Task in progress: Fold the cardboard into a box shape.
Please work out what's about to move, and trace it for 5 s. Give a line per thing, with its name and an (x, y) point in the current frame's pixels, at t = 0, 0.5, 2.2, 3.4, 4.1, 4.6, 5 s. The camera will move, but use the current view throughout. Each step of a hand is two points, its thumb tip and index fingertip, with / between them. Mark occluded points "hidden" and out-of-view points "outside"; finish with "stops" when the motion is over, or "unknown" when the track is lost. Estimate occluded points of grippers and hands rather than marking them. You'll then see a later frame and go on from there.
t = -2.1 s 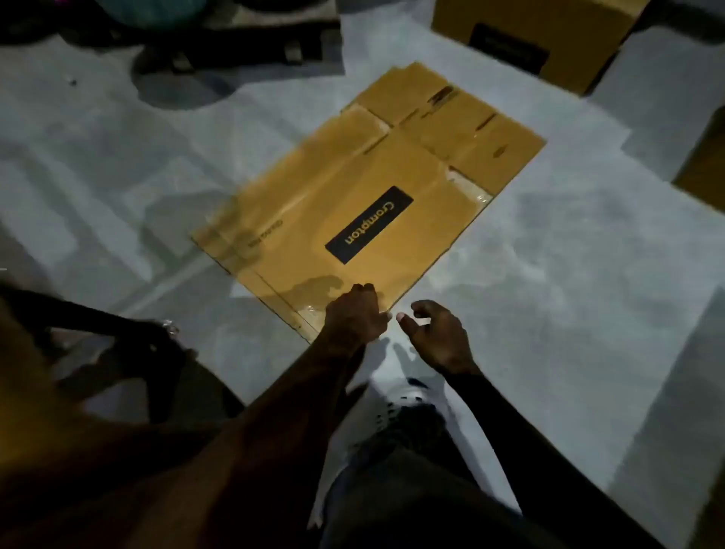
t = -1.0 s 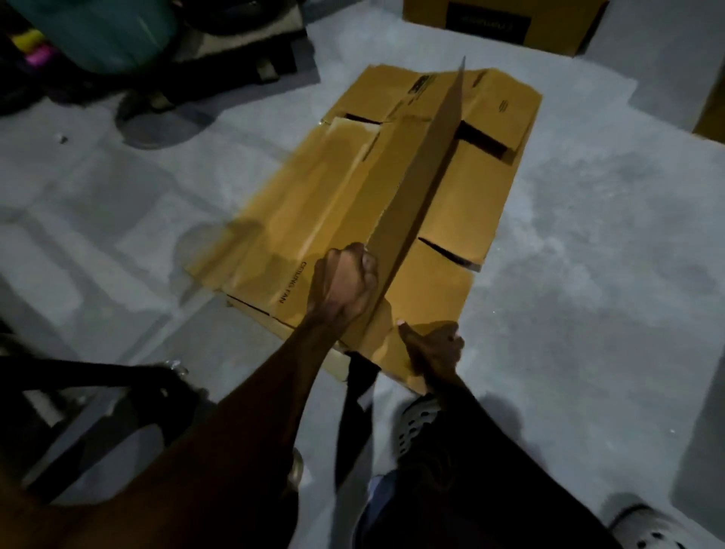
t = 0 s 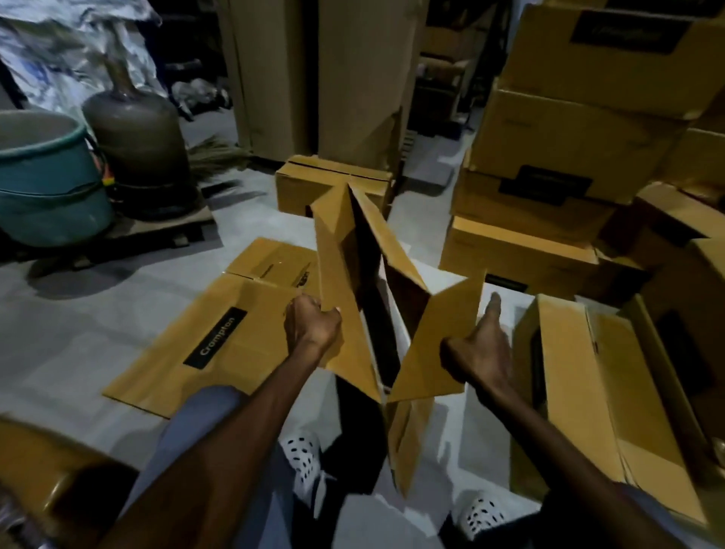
brown Crompton cardboard box: (385, 311) (388, 321) (398, 360) (397, 313) (402, 325) (400, 338) (397, 364)
left hand: (339, 308)/(318, 314) (339, 322)/(336, 333) (314, 328)/(306, 328) (356, 265)/(352, 241) (355, 261)/(357, 265) (361, 289)/(357, 285) (382, 309)/(359, 295)
right hand: (448, 344)/(479, 300) (437, 372)/(435, 353) (453, 416)/(476, 414) (412, 246)/(433, 210) (408, 291)/(412, 275) (488, 325)/(510, 300) (461, 312)/(469, 306)

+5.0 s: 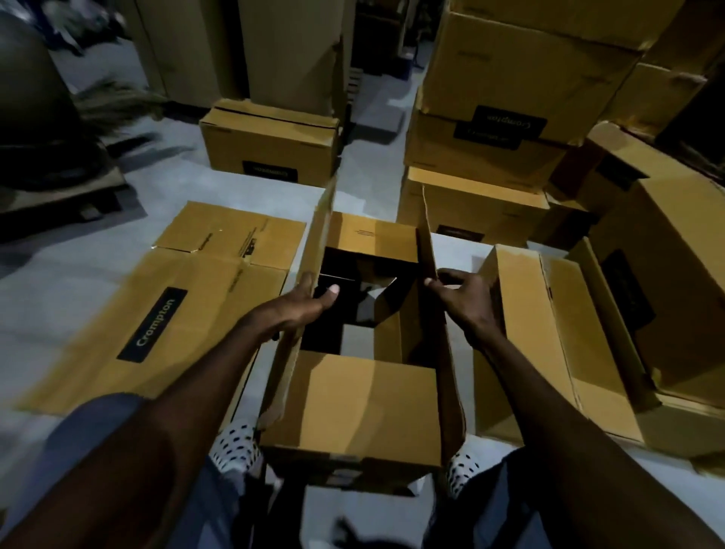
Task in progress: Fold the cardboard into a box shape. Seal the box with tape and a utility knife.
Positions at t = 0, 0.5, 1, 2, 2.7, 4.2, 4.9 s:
roll of brown packing tape: hidden hidden hidden outside outside (257, 279) (350, 269)
metal utility knife: hidden hidden hidden outside outside (332, 233) (401, 273)
left hand: (341, 286)/(313, 269) (352, 350)/(340, 314) (351, 346)/(346, 311) outside outside (291, 324)/(244, 190) (368, 305)/(336, 222)
right hand: (428, 279)/(436, 270) (367, 333)/(374, 310) (357, 335)/(369, 313) outside outside (281, 250)/(281, 236) (363, 258)/(366, 266)

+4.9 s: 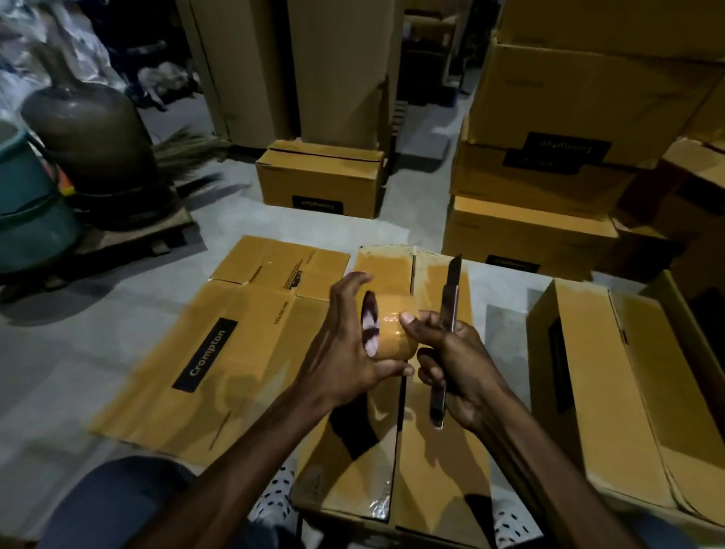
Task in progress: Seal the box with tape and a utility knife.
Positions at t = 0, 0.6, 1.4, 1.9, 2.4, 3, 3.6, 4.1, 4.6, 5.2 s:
roll of brown packing tape: (390, 326) (401, 304) (401, 300) (402, 299) (410, 295) (403, 310) (416, 332) (402, 319) stops
metal utility knife: (445, 337) (439, 328) (439, 324) (442, 320) (447, 317) (436, 323) (453, 337) (449, 331) (445, 330) (442, 330)
left hand: (409, 365)/(375, 277) (406, 338)/(398, 347) (407, 335)/(397, 343) (401, 326)/(398, 329) (390, 315)/(391, 274) (377, 311)/(381, 309) (365, 300)/(369, 303) (360, 305)/(343, 317) (351, 312)/(370, 308) (373, 289)/(381, 315)
right hand: (403, 315)/(406, 324) (401, 306)/(410, 315) (406, 312)/(407, 313) (407, 325)/(419, 321) (401, 313)/(406, 311) (398, 328)/(390, 314) (417, 329)/(421, 322) (411, 322)/(408, 306) (400, 327)/(402, 307) (402, 323)/(403, 319)

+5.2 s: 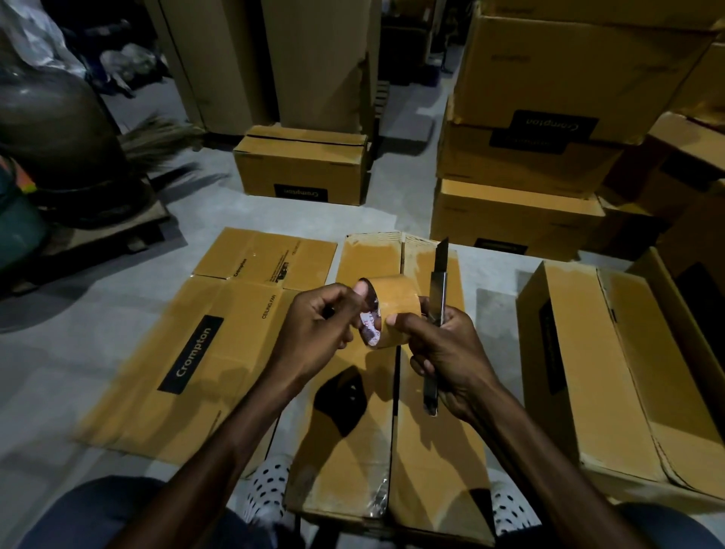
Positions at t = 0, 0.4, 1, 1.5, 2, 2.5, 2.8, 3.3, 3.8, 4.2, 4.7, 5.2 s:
left hand: (361, 284)/(370, 311) (377, 296)/(382, 310) (381, 300)/(379, 315) (387, 298)/(385, 315) (392, 293)/(390, 312) (387, 293)/(389, 309) (379, 288)/(377, 307) (393, 295)/(391, 312) (397, 296)/(394, 310) (394, 293)/(393, 312) stops
right hand: (393, 317)/(394, 313) (383, 314)/(389, 320) (384, 322)/(388, 327) (391, 326)/(408, 330) (383, 331)/(384, 320) (387, 309)/(383, 316) (381, 317)/(380, 311) (390, 330)/(394, 328) (399, 313)/(385, 325) (394, 318)/(400, 332) (394, 327)/(402, 336) (391, 316)/(386, 324)

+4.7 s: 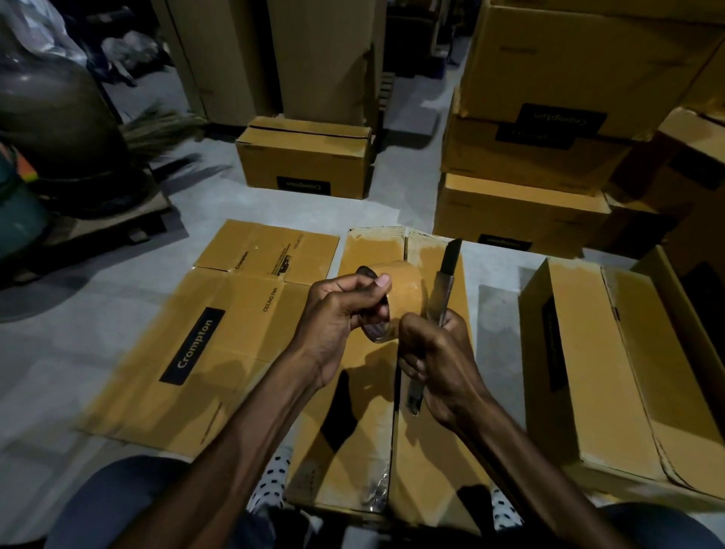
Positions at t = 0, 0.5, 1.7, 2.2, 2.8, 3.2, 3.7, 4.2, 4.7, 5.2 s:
roll of brown packing tape: (392, 298) (393, 297) (395, 293) (393, 297) (406, 297) (404, 297) (406, 300) (407, 303) (403, 311) (402, 329)
metal utility knife: (434, 319) (435, 320) (432, 314) (432, 316) (458, 314) (451, 314) (443, 317) (452, 318) (456, 320) (465, 325)
left hand: (392, 284)/(391, 304) (395, 287)/(393, 307) (388, 284)/(382, 301) (379, 277)/(378, 289) (380, 298)/(387, 264) (377, 305)/(388, 291) (379, 303)/(378, 303) (388, 299)/(384, 295) (393, 318)/(377, 304) (388, 314)/(377, 306)
right hand: (397, 323)/(405, 333) (394, 312)/(389, 319) (390, 317)/(393, 316) (382, 326)/(393, 318) (411, 305)/(408, 289) (405, 310)/(403, 289) (395, 316)/(395, 301) (409, 310)/(405, 296) (415, 313)/(405, 305) (417, 329)/(403, 306)

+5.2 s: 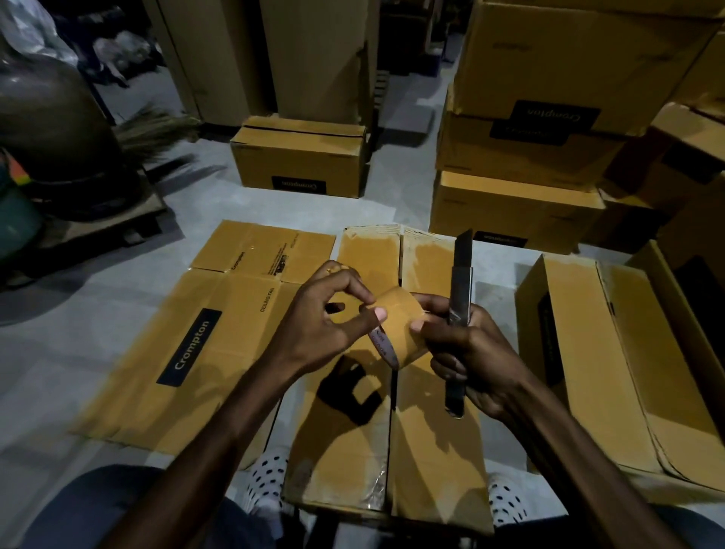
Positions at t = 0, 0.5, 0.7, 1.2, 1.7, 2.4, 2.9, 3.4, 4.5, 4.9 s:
roll of brown packing tape: (397, 326) (400, 317) (401, 315) (393, 330) (398, 325) (401, 334) (399, 328) (405, 327) (415, 316) (408, 329)
metal utility knife: (459, 321) (466, 323) (465, 324) (466, 324) (460, 334) (459, 340) (452, 338) (456, 338) (486, 301) (470, 320)
left hand: (382, 311)/(371, 304) (390, 312)/(377, 296) (393, 312)/(382, 293) (391, 301)/(384, 294) (390, 300)/(391, 293) (405, 310)/(411, 302) (401, 302)/(411, 297) (409, 303)/(416, 298) (417, 342)/(416, 344) (415, 354)/(408, 351)
right hand: (411, 326)/(398, 303) (407, 353)/(411, 317) (411, 348)/(416, 321) (405, 345)/(413, 321) (410, 336)/(403, 322) (413, 333)/(424, 331) (413, 329)/(413, 328) (420, 338)/(426, 333) (444, 317)/(441, 301) (437, 324)/(438, 320)

